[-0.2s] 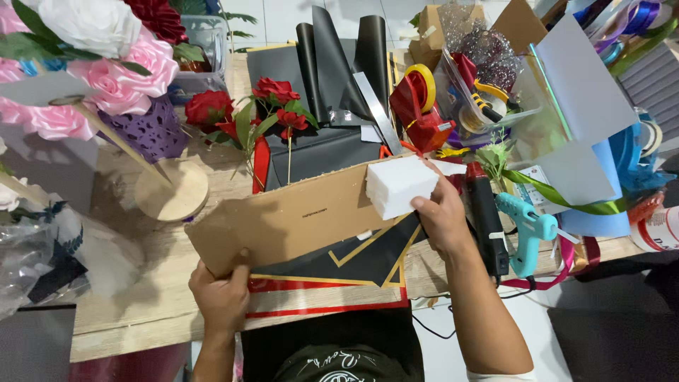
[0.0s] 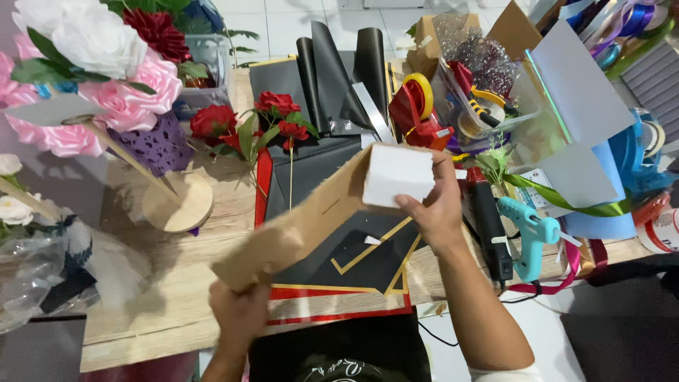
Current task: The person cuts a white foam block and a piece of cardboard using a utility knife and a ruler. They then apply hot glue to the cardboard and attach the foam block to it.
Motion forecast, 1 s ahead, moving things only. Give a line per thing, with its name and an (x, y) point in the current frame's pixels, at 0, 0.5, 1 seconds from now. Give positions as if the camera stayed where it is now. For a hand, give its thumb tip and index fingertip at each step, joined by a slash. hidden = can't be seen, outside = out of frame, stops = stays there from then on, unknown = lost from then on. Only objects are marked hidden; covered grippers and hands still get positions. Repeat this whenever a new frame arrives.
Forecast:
brown cardboard strip: (316, 212) (328, 176) (333, 187)
white foam block: (398, 176) (371, 136) (366, 155)
left hand: (268, 268)/(258, 280) (312, 220)/(311, 193) (314, 230)/(327, 208)
right hand: (397, 197)/(418, 155) (357, 170)/(397, 128) (363, 182)/(398, 161)

